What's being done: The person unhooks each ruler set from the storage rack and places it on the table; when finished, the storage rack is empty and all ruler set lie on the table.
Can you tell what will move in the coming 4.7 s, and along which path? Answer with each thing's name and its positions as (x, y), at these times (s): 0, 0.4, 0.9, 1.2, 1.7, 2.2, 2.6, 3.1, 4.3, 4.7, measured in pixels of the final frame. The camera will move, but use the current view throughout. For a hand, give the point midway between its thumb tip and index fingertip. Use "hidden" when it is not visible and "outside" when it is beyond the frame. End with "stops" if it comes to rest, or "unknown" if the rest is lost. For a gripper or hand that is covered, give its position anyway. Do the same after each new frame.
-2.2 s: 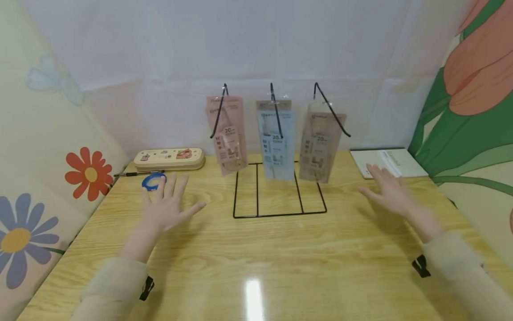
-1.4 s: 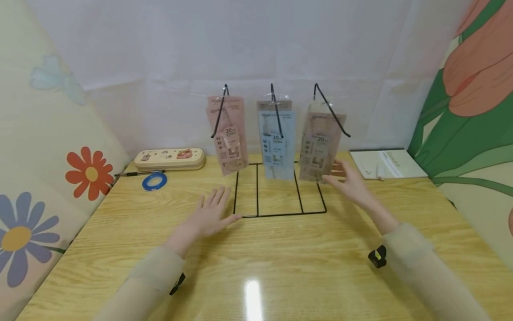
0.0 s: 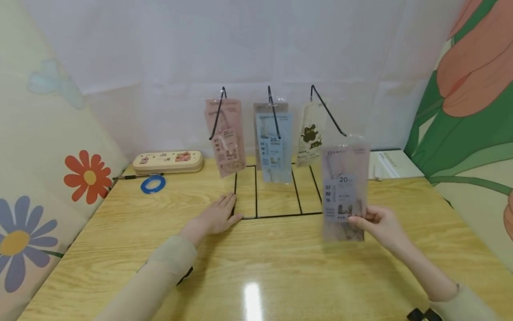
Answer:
mauve ruler set: (345, 190) (370, 190) (355, 203) (347, 200) stops
white ruler set with black cats: (310, 134) (310, 134) (310, 134) (310, 134) (310, 134) (310, 134) (316, 138) (332, 174) hidden (392, 201)
right hand: (330, 214) (356, 207) (351, 206) (342, 174) (309, 153) (299, 147) (304, 163) (319, 194) unknown

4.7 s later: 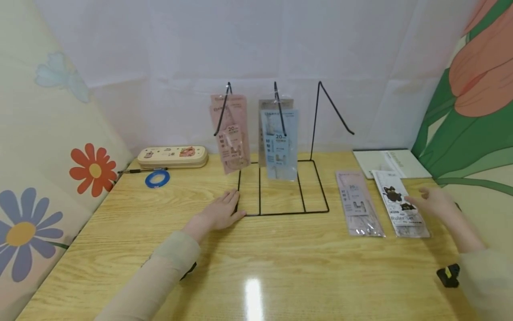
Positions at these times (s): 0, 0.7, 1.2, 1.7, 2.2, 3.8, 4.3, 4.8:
blue ruler set: (281, 144) (281, 144) (281, 144) (282, 156) (291, 188) (435, 200) (432, 207) (432, 207)
right hand: (393, 192) (307, 170) (270, 164) (269, 173) (279, 202) (431, 198) (382, 173) (328, 178)

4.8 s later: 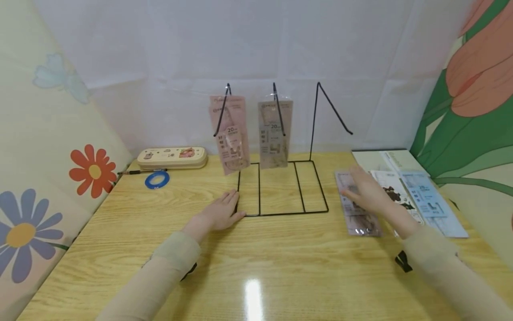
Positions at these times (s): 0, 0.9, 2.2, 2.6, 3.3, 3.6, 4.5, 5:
pink ruler set: (231, 137) (231, 137) (231, 137) (233, 142) (224, 178) (208, 190) (199, 200) (206, 203)
right hand: (327, 178) (299, 195) unknown

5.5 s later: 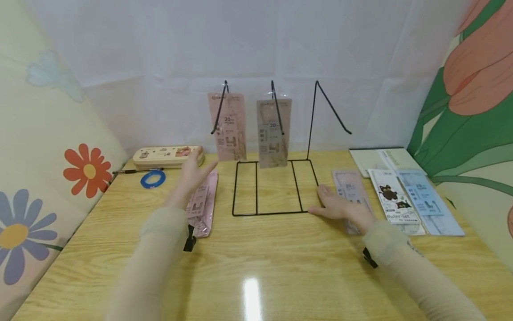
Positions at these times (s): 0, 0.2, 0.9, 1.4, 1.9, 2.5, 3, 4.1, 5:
pink ruler set: (228, 128) (228, 128) (230, 129) (228, 138) (222, 166) (189, 185) (143, 198) (159, 211) (159, 211)
left hand: (194, 153) (201, 148) (215, 145) (216, 155) (210, 184) (172, 205) (126, 210) (175, 168) (243, 146)

